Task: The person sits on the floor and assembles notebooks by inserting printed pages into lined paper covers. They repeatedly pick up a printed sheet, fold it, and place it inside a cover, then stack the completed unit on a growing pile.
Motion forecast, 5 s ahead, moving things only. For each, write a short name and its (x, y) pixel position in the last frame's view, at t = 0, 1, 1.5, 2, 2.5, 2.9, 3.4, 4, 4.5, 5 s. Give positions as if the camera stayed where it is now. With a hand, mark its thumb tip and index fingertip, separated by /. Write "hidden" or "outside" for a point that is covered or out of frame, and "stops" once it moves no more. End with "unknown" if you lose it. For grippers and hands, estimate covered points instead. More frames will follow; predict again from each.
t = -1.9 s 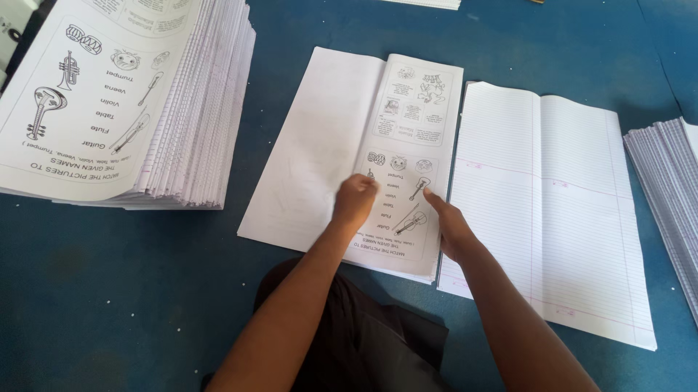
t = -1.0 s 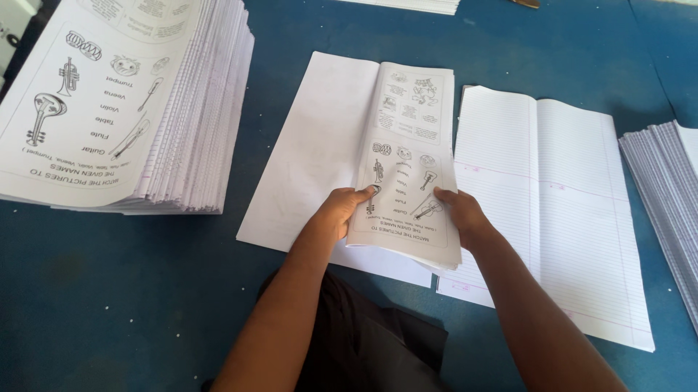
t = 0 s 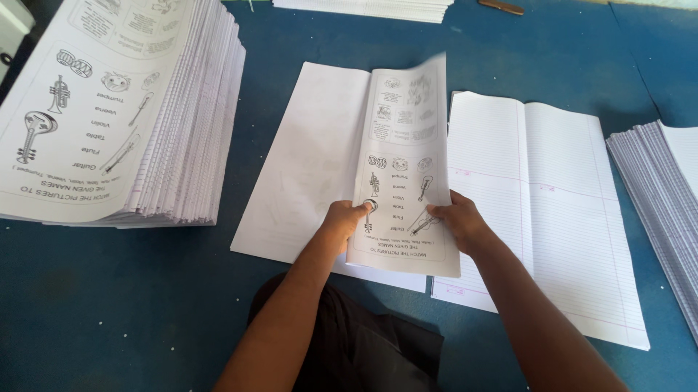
folded paper bundle with printed picture page: (406, 169) (457, 95) (477, 73) (482, 75) (485, 78) (492, 76) (495, 78) (506, 69) (514, 73) (500, 64)
left hand: (370, 205)/(367, 213) (406, 100)/(413, 96) (396, 132)/(401, 119) (394, 142)/(402, 132) (390, 140)/(399, 132) (399, 137)/(405, 121) (437, 42)/(446, 27) (434, 49)/(441, 39) (441, 50)/(444, 41) (435, 55)/(441, 50)
right hand: (429, 206)/(429, 196) (474, 182)/(474, 161) (495, 141)/(498, 114) (546, 84)/(547, 68) (624, 7)/outside (611, 10)/outside (621, 16)/outside (636, 23)/(617, 10) outside outside

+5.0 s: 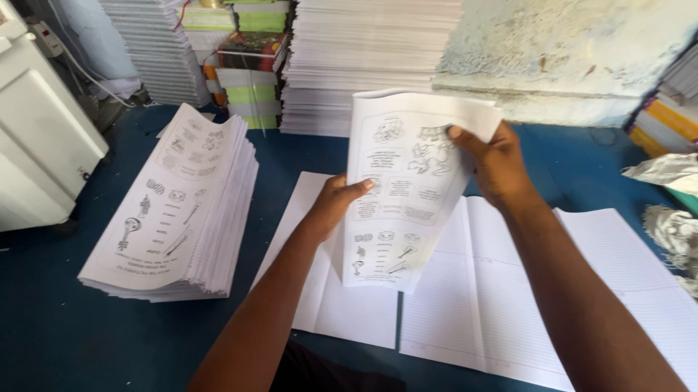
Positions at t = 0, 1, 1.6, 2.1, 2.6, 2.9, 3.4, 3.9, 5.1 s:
folded paper bundle with printed picture page: (401, 191) (406, 178) (411, 176) (408, 165) (398, 174) (400, 175) (400, 174) (360, 158) (180, 188)
left hand: (371, 185)/(377, 179) (374, 184)/(380, 186) (364, 221)/(368, 220) (357, 219)/(363, 217) (357, 233)/(360, 225) (357, 232)/(362, 228) (356, 241)/(359, 234) (330, 221)/(332, 216) (159, 202)/(155, 198)
right hand: (454, 130)/(454, 118) (463, 124)/(458, 91) (427, 203)/(425, 195) (426, 202)/(423, 196) (409, 218)/(409, 210) (412, 217)/(410, 210) (407, 237)/(407, 232) (387, 216)/(386, 212) (195, 224)/(211, 202)

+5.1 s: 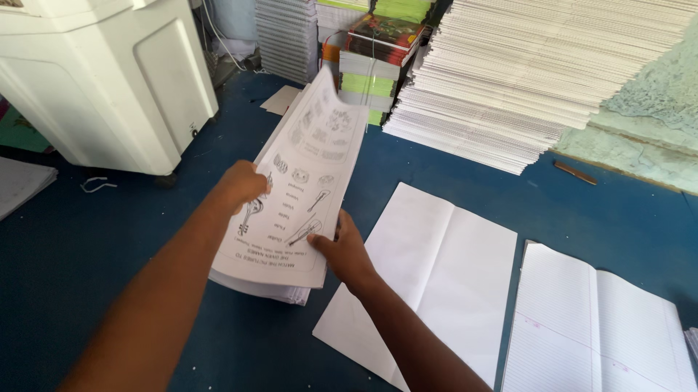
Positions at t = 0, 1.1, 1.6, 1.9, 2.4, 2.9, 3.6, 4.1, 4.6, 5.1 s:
left hand: (267, 188)/(262, 181) (253, 185)/(245, 186) (253, 187)/(242, 174) (337, 192)/(332, 173) (438, 294)/(436, 282) outside/(470, 382) outside/(466, 379) outside/(467, 373) outside/(472, 377) outside/(476, 380)
right hand: (310, 234)/(327, 209) (295, 246)/(329, 220) (300, 239)/(327, 226) (355, 239)/(368, 230) (446, 319)/(457, 301) outside outside outside outside outside

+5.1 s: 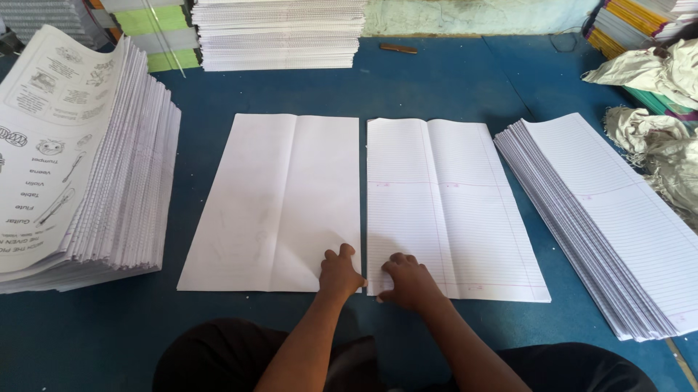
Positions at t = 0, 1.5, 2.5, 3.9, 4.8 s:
folded section of lined paper: (602, 196) (602, 196) (602, 196) (622, 206) (621, 211)
left hand: (367, 286)/(350, 252) (370, 248)/(369, 255) (371, 244)/(374, 258) (374, 256)/(371, 264) (375, 257)/(372, 265)
right hand: (384, 302)/(387, 269) (396, 254)/(401, 266) (394, 260)/(405, 269) (575, 260)/(620, 250) (589, 253)/(610, 252)

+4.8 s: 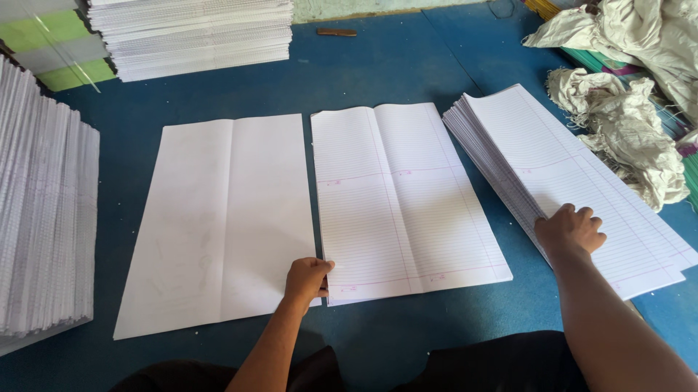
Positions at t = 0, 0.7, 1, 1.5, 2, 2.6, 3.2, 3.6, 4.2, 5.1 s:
folded section of lined paper: (567, 180) (507, 173) (473, 162) (433, 175) (434, 185) (439, 188) (440, 190) (442, 189) (463, 195) hidden
set of creased lined sheets: (397, 196) (397, 198) (394, 198) (389, 197) (392, 198) (393, 196) (394, 197) (394, 195) (422, 186) (442, 194)
left hand: (332, 263)/(332, 271) (332, 262)/(333, 271) (331, 262)/(332, 270) (331, 262)/(332, 270) (331, 264)/(332, 271) (331, 262)/(333, 271) (332, 261)/(334, 270) (358, 238)/(361, 245) (451, 226)/(453, 235) (446, 236)/(445, 240)
right hand: (544, 223)/(563, 219) (520, 180)/(520, 178) (502, 164)/(509, 151) (462, 169)/(470, 159) (464, 179)/(477, 171) (467, 185)/(479, 182) (468, 186)/(483, 180) (469, 186)/(482, 182) (463, 185)/(472, 195) (468, 204)/(472, 196)

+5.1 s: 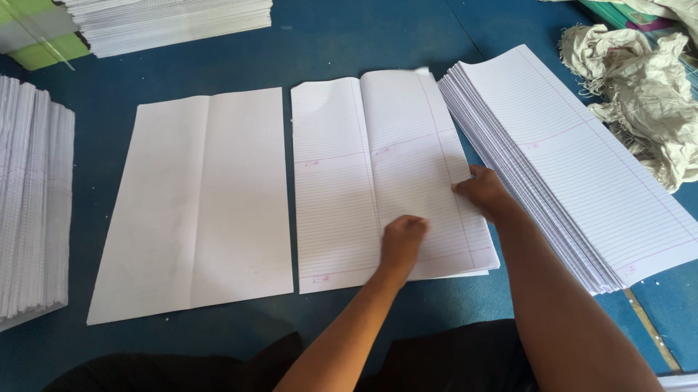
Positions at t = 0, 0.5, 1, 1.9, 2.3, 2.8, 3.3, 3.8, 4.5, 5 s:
set of creased lined sheets: (425, 174) (408, 171) (408, 171) (405, 172) (395, 163) (386, 181) (384, 181) (388, 181) (351, 160) (303, 169)
left hand: (425, 221)/(427, 224) (368, 231)/(369, 228) (372, 230)/(374, 234) (372, 234)/(371, 238) (358, 223)/(362, 225) (351, 240)/(348, 239) (349, 234)/(354, 239) (366, 250)/(359, 242) (306, 221)/(310, 221) (162, 234)/(159, 239)
right hand: (454, 186)/(462, 176) (437, 185)/(443, 185) (432, 191)/(450, 183) (431, 196)/(442, 198) (419, 180)/(428, 171) (411, 208)/(430, 210) (408, 227)/(427, 239) (417, 216)/(432, 221) (384, 195)/(386, 184) (336, 205)/(342, 195)

